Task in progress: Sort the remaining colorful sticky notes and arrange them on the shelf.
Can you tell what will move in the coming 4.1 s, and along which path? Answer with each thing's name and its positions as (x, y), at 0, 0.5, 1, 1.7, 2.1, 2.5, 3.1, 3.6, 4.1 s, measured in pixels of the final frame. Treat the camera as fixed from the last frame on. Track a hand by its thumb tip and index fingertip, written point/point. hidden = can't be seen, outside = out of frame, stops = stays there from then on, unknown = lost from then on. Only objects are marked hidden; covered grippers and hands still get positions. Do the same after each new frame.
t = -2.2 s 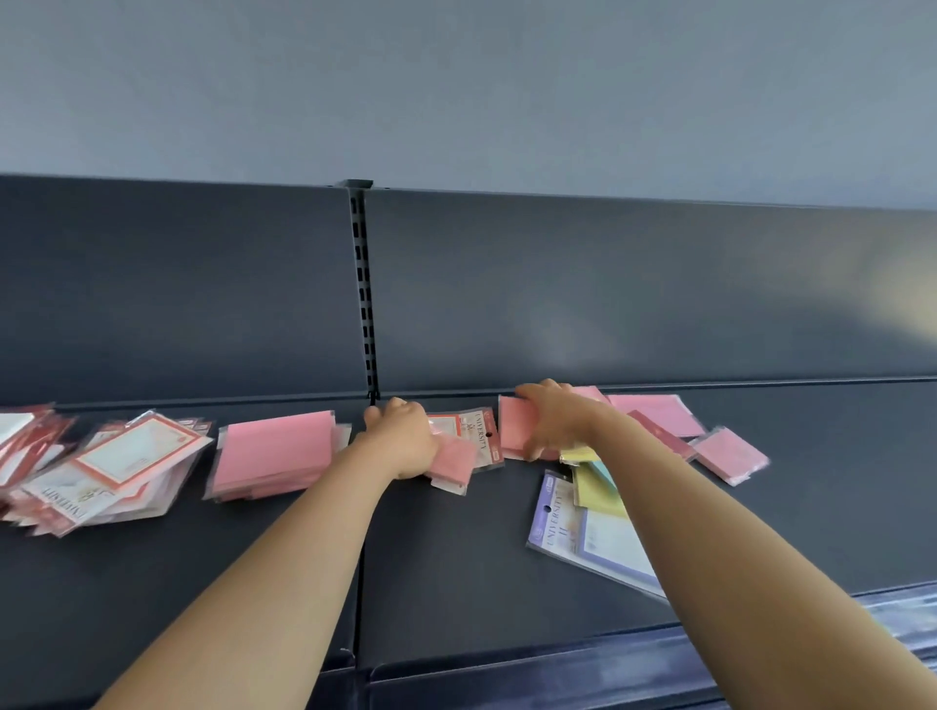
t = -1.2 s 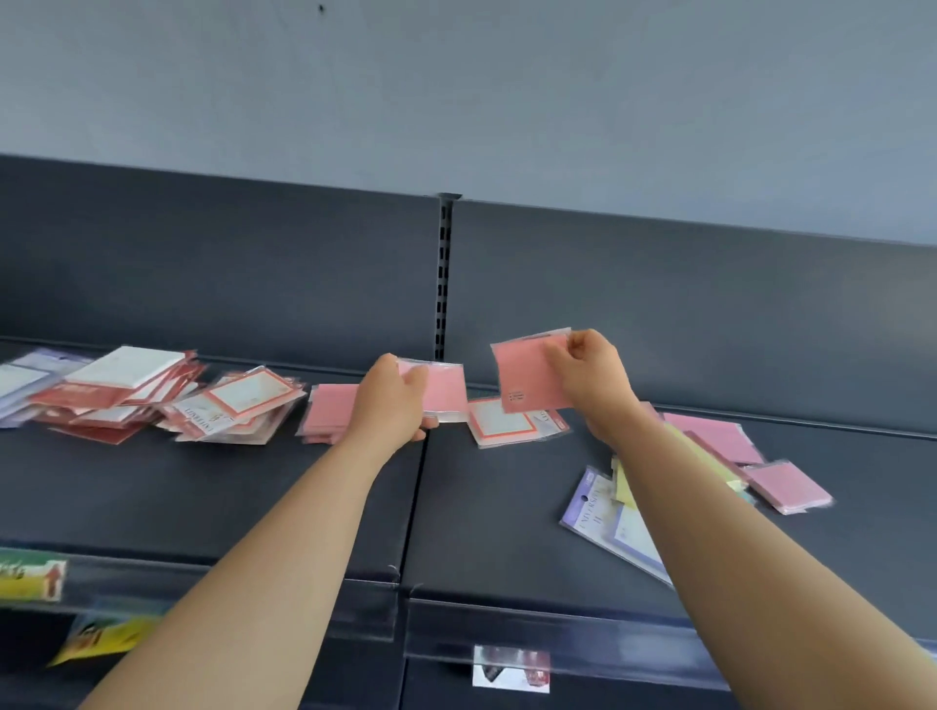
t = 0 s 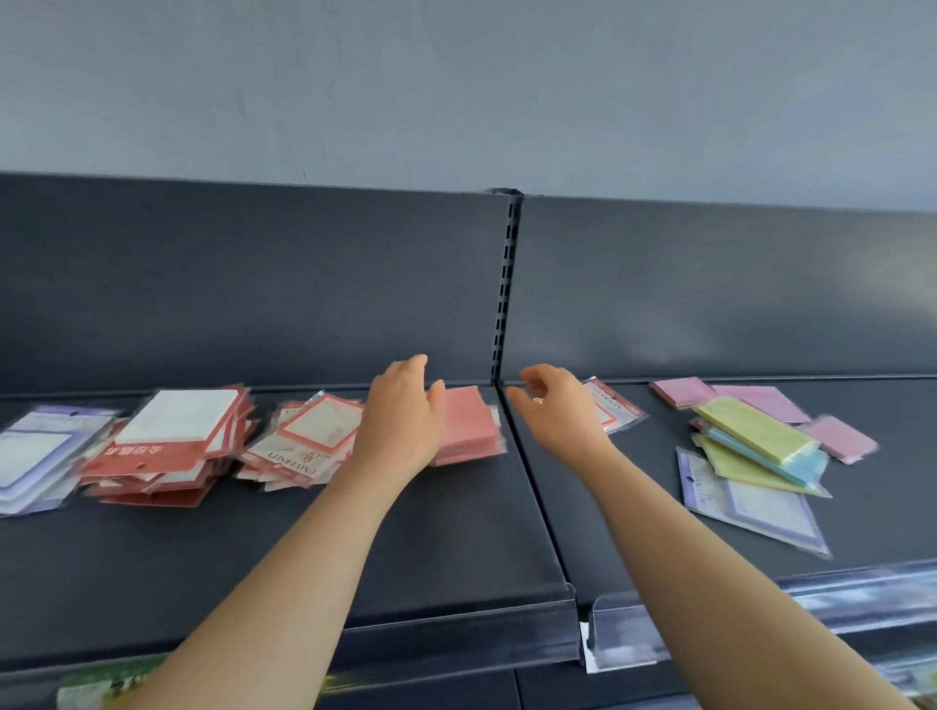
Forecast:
orange-bordered University note pack: (611, 405) (606, 408) (643, 449) (636, 462) (625, 474) (601, 414) (300, 431) (96, 413) (316, 407)
purple-bordered University note pack: (753, 504) (753, 504) (757, 502) (749, 503) (760, 509) (741, 421) (465, 400) (350, 389) (382, 358)
left hand: (433, 376)/(419, 350) (587, 411)/(578, 386) (665, 466)/(626, 465) (658, 479)/(625, 464) (670, 502)/(578, 464) (597, 431)/(573, 416) (268, 469)/(265, 431) (57, 436)/(57, 414) (279, 404)/(266, 390)
right hand: (513, 387)/(524, 374) (719, 438)/(713, 425) (761, 504)/(759, 470) (754, 511)/(745, 464) (747, 520)/(756, 472) (759, 414)/(758, 406) (520, 415)/(495, 382) (410, 416)/(403, 381) (436, 386)/(432, 350)

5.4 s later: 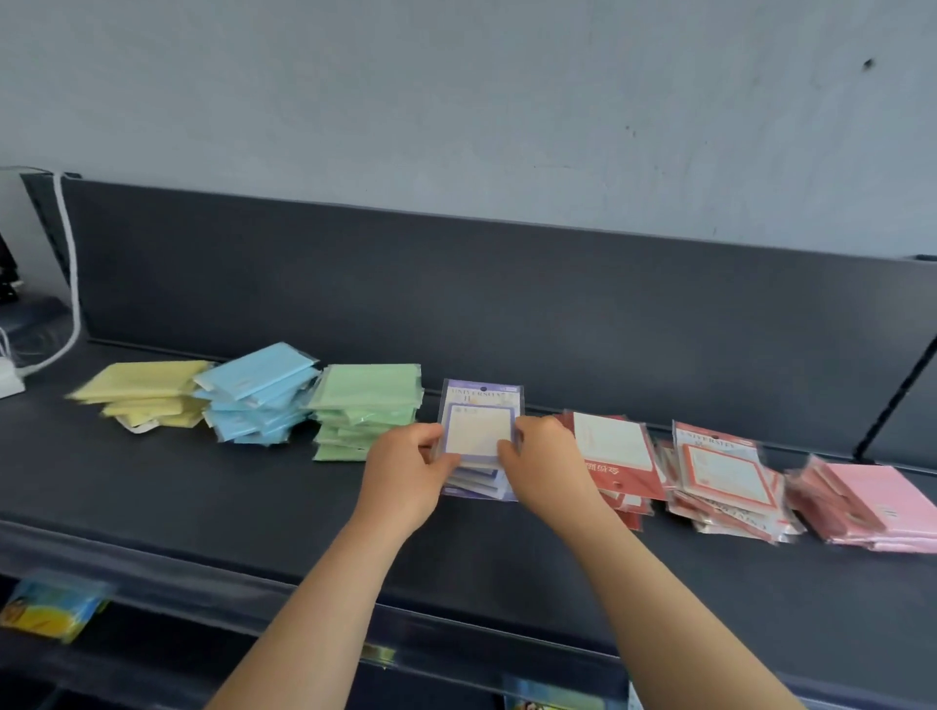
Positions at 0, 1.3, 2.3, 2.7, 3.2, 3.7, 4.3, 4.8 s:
purple-bordered University note pack: (480, 422) (469, 443) stops
left hand: (455, 450)/(456, 425) (778, 503)/(758, 469) outside outside outside outside outside outside
right hand: (507, 435)/(513, 440) (852, 539)/(836, 520) outside outside outside outside outside outside

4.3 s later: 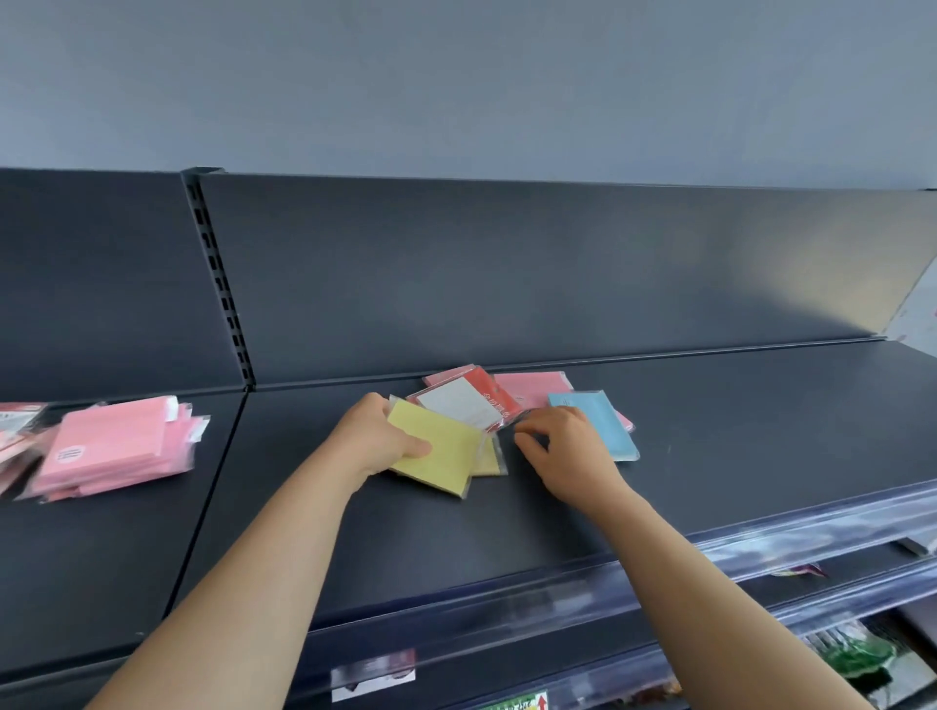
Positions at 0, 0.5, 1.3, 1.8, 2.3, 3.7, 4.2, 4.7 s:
yellow sticky note pad: (435, 447) (376, 449) (185, 438) outside outside outside hidden hidden
yellow sticky note pad: (488, 457) (488, 457) (245, 459) outside outside outside outside outside
red and white note pack: (466, 401) (411, 399) stops
left hand: (427, 449)/(407, 423) (356, 442)/(359, 422) (135, 450)/(138, 417) outside outside outside outside outside
right hand: (523, 433)/(517, 441) (474, 440)/(436, 403) (292, 426)/(266, 414) outside outside outside outside outside

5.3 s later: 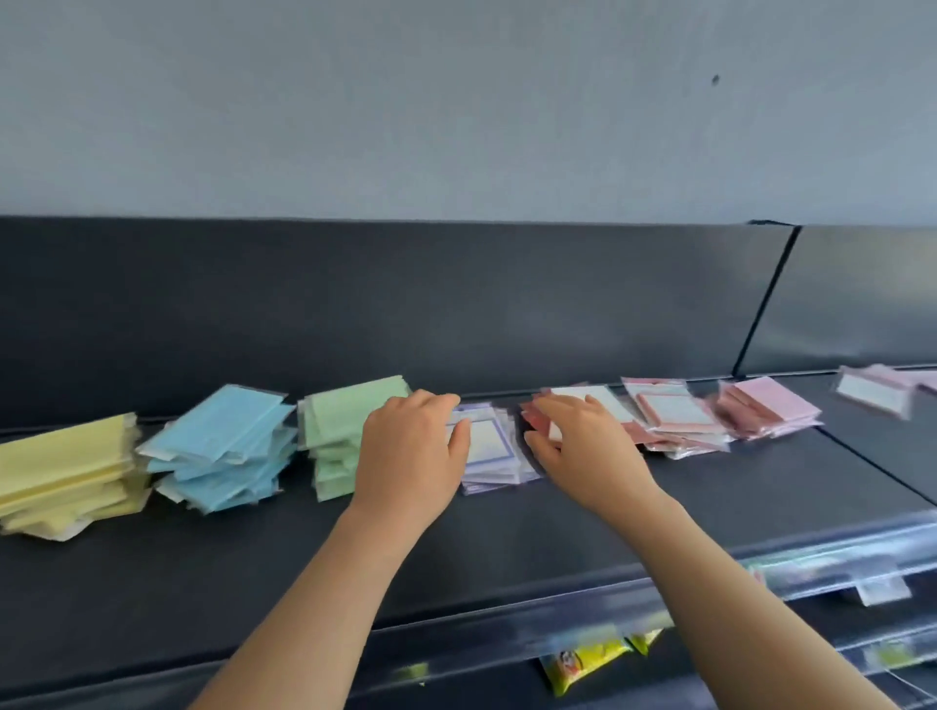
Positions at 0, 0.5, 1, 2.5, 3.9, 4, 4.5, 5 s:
red and white note pack: (874, 391) (874, 391) (874, 391) (838, 393) (839, 405) stops
small pink sticky note pad: (900, 376) (900, 376) (900, 376) (900, 376) (904, 365) (908, 359) (825, 373) (771, 389)
large pink sticky note pad: outside outside outside outside outside outside (920, 364) (811, 383)
left hand: (462, 411)/(457, 393) (762, 432)/(738, 417) (859, 408)/(845, 430) (850, 392)/(813, 383) (879, 361)/(870, 345) (882, 352)/(874, 337) (795, 359)/(775, 353) (753, 386)/(726, 369)
right hand: (536, 432)/(540, 423) (822, 466)/(807, 438) (916, 437)/(907, 412) outside outside/(936, 379) outside (892, 349)/(886, 353) (792, 377)/(791, 390)

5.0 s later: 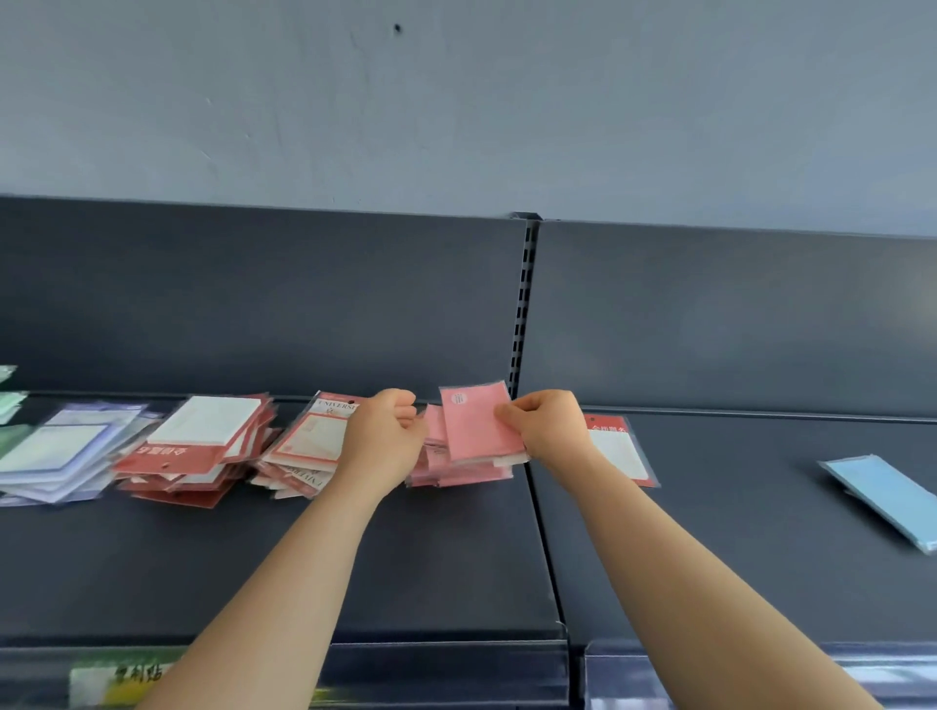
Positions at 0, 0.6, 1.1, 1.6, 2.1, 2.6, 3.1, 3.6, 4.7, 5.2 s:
blue sticky note pad: (889, 498) (889, 498) (889, 498) (894, 496) (790, 489) (726, 466) (595, 418) (346, 426) outside outside
red and white note pack: (619, 449) (619, 449) (611, 460) (692, 477) (703, 476) (631, 445) (465, 424) (200, 463) outside outside
left hand: (418, 418)/(411, 393) (492, 399)/(488, 372) (602, 455)/(586, 442) (688, 484)/(663, 461) (702, 486)/(669, 460) (614, 463)/(598, 423) (444, 445)/(436, 420) (160, 478)/(154, 452) outside outside
right hand: (503, 411)/(517, 428) (569, 425)/(574, 437) (659, 483)/(637, 470) (846, 502)/(864, 473) (828, 510)/(807, 483) (764, 477)/(750, 450) (625, 423)/(611, 401) (382, 426)/(362, 404) (42, 391)/(19, 371) outside

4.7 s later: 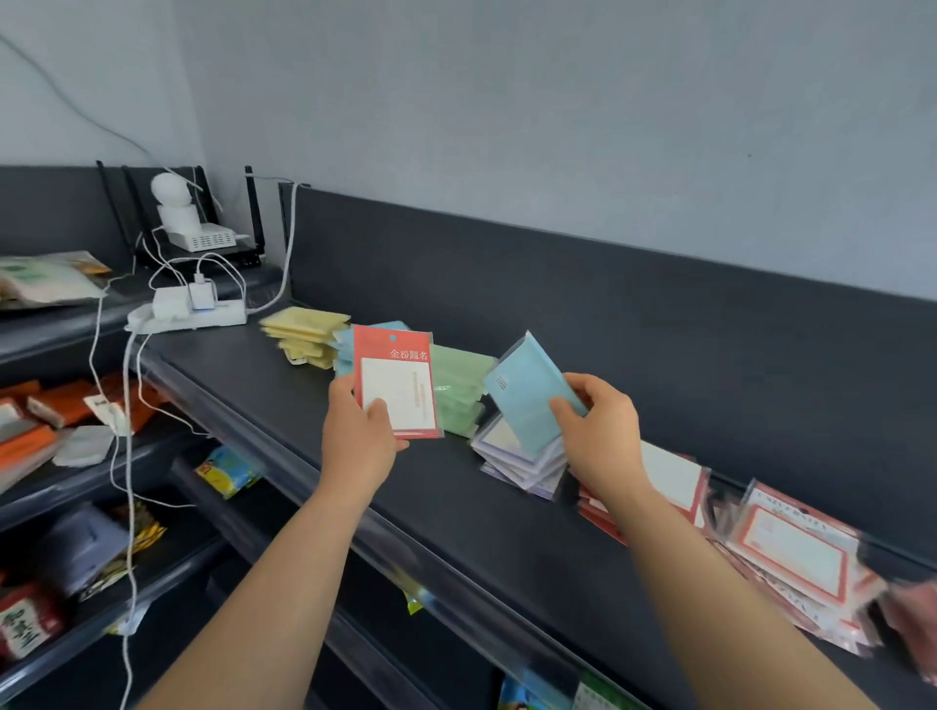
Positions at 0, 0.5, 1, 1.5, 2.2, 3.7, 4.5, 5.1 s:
blue sticky note pad: (533, 394) (458, 332) (502, 345) (648, 403) (700, 417) (334, 320) hidden hidden
red and white note pack: (395, 382) (343, 311) (407, 326) (532, 387) (645, 458) stops
left hand: (369, 400)/(363, 375) (325, 325)/(326, 308) (388, 335)/(393, 316) (505, 388)/(513, 367) (607, 416)/(603, 398) (391, 331)/(390, 322) (865, 550)/(860, 534) outside
right hand: (566, 402)/(553, 379) (497, 345)/(490, 328) (548, 367)/(547, 349) (711, 439)/(709, 415) (755, 448)/(746, 418) (429, 341)/(443, 332) outside outside

